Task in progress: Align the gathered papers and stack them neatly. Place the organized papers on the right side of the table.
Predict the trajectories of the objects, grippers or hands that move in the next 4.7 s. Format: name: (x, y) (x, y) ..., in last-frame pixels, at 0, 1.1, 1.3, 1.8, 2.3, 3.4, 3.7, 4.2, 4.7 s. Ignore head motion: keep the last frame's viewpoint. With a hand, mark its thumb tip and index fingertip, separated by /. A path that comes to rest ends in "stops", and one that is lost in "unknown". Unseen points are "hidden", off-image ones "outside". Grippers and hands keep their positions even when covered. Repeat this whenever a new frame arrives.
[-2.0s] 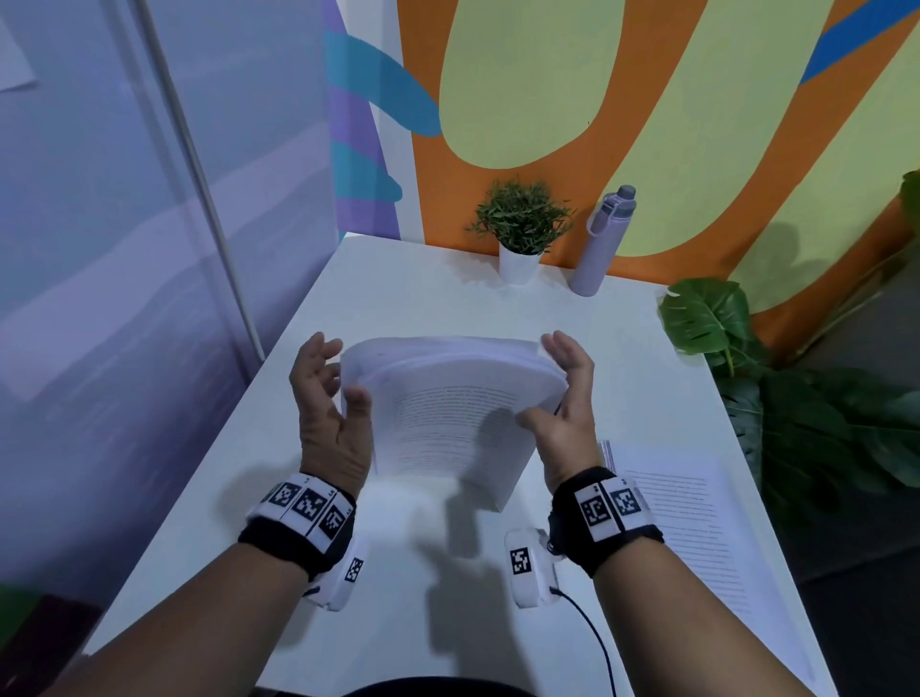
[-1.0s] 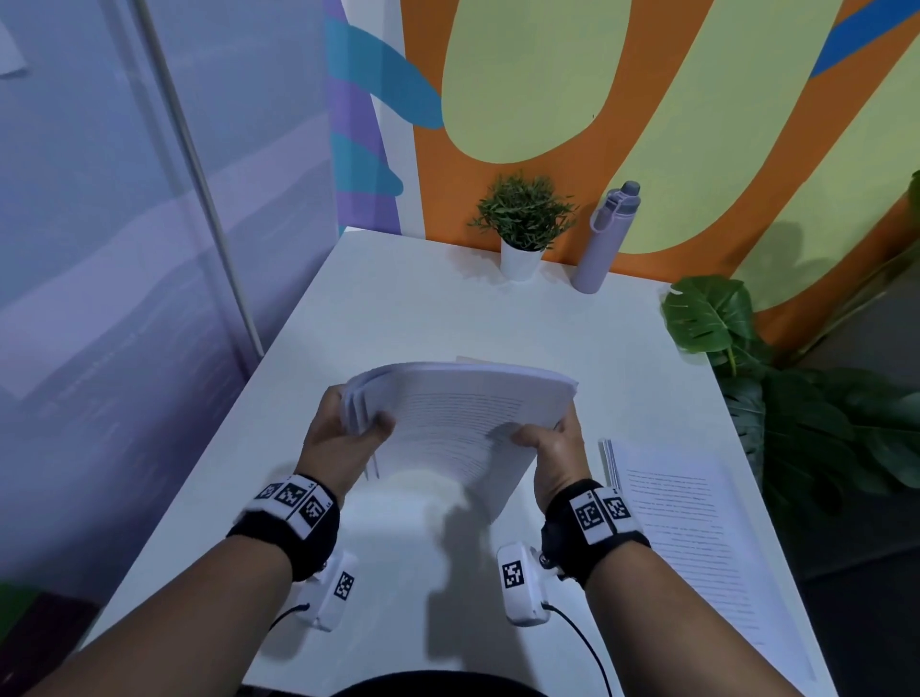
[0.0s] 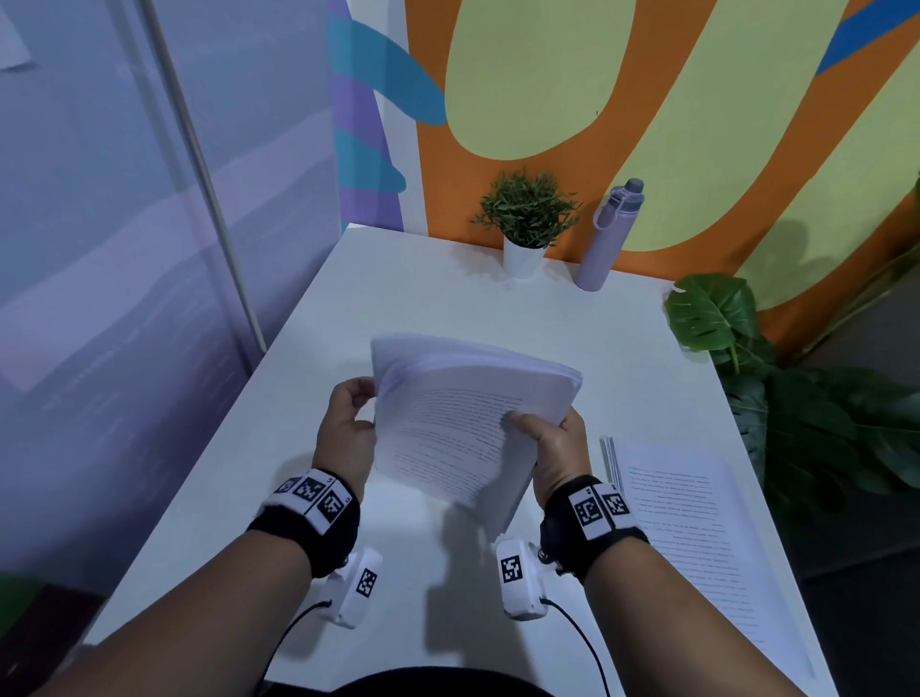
stack of printed papers: (463, 424) (449, 412) (457, 411) (455, 409) (460, 411) (468, 416) (496, 486) (470, 534) (437, 535)
stack of printed papers: (699, 542) (699, 542) (699, 542) (699, 542) (699, 542) (699, 542) (699, 542) (693, 549) (598, 485)
left hand: (377, 441)/(383, 389) (389, 403)/(380, 372) (388, 404)/(387, 378) (382, 358)/(371, 349) (395, 368)/(358, 336) (406, 431)/(409, 411) (431, 464)/(435, 455) (416, 519)/(407, 507) (362, 531)/(373, 529)
right hand: (505, 423)/(511, 401) (507, 422)/(507, 394) (521, 413)/(533, 373) (526, 404)/(535, 342) (522, 414)/(536, 363) (524, 416)/(518, 400) (582, 463)/(577, 443) (716, 599)/(764, 580) (670, 499)/(667, 497)

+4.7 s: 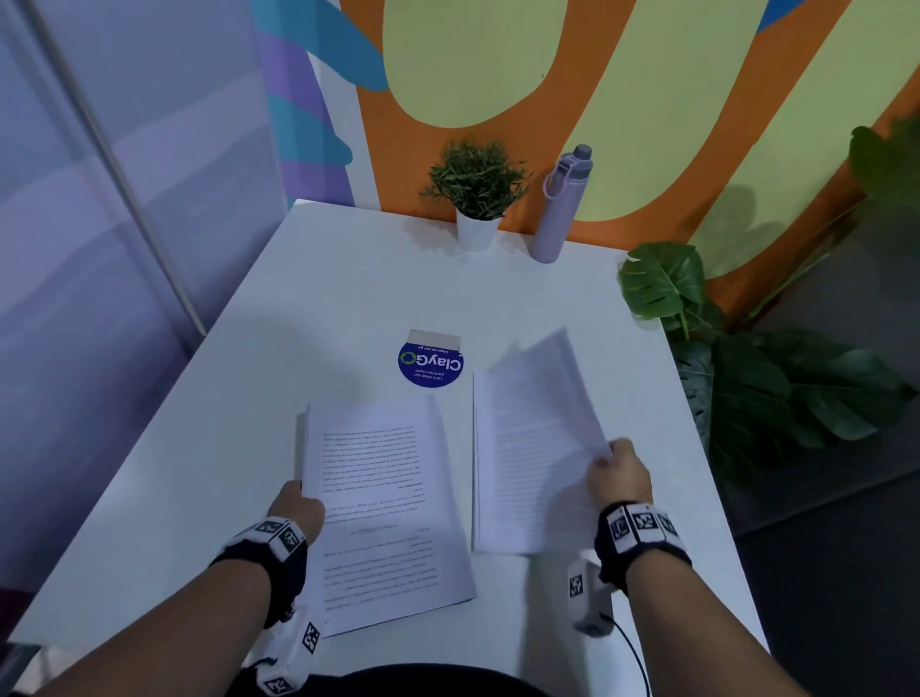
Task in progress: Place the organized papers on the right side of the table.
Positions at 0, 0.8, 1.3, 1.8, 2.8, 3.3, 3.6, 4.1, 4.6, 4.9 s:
stack of printed papers: (381, 510) (313, 525) (348, 523) (337, 525) (399, 398) (390, 397) (396, 402) (392, 390) (402, 390) (407, 390)
stack of printed papers: (535, 453) (384, 497) (423, 497) (425, 477) hidden hidden hidden hidden hidden hidden
left hand: (304, 511)/(313, 508) (297, 503)/(305, 501) (303, 498)/(304, 485) (306, 485)/(307, 481) (335, 402)/(331, 372) (323, 372)/(306, 340) (325, 408)/(317, 364) (322, 358)/(308, 323) (337, 373)/(316, 345) (359, 384)/(318, 360)
right hand: (608, 462)/(606, 460) (466, 485)/(461, 487) (436, 415)/(425, 411) (494, 486)/(507, 451) (458, 388)/(467, 364) (481, 373)/(471, 320) (475, 400)/(481, 356) (486, 367)/(464, 315) (477, 391)/(486, 342) (471, 395)/(481, 347)

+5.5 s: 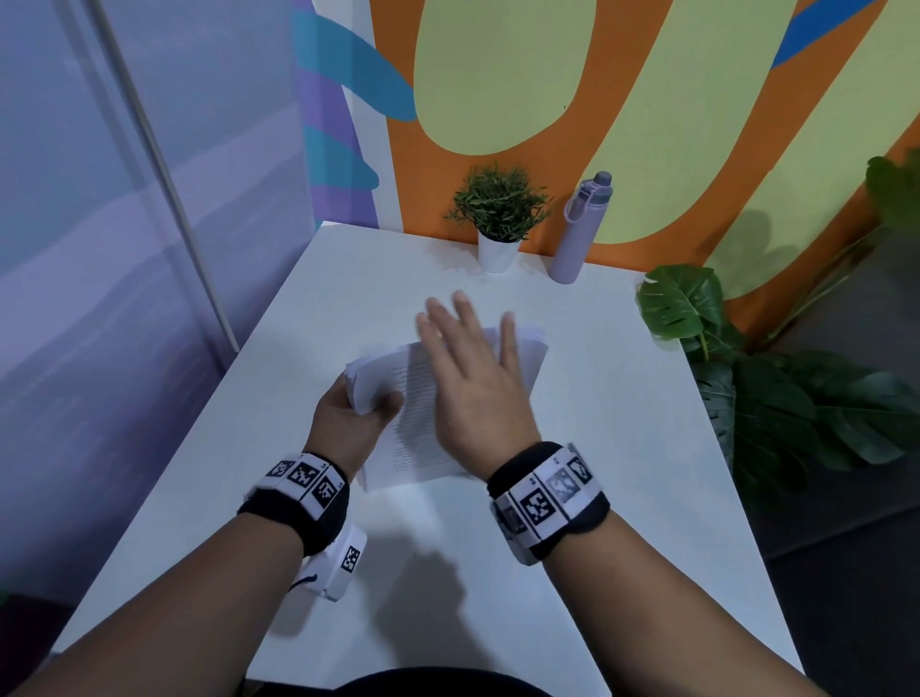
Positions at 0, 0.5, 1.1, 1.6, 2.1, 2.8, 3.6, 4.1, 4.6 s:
stack of printed papers: (428, 407) (440, 418) (445, 412) (446, 402) (432, 386) (441, 369) (423, 335) (543, 380) (570, 392)
left hand: (404, 392)/(390, 380) (399, 390)/(395, 383) (396, 407)/(392, 393) (383, 394)/(380, 388) (355, 393)/(360, 398) (365, 421)/(371, 409) (377, 399)/(378, 394) (400, 474)/(393, 441) (380, 514)/(376, 478)
right hand: (458, 382)/(428, 321) (534, 372)/(512, 319) (515, 388)/(515, 387) (519, 394)/(519, 406) (494, 372)/(496, 389) (494, 408)/(490, 423) (470, 410)/(468, 409) (564, 444)/(569, 428) (589, 458)/(595, 447)

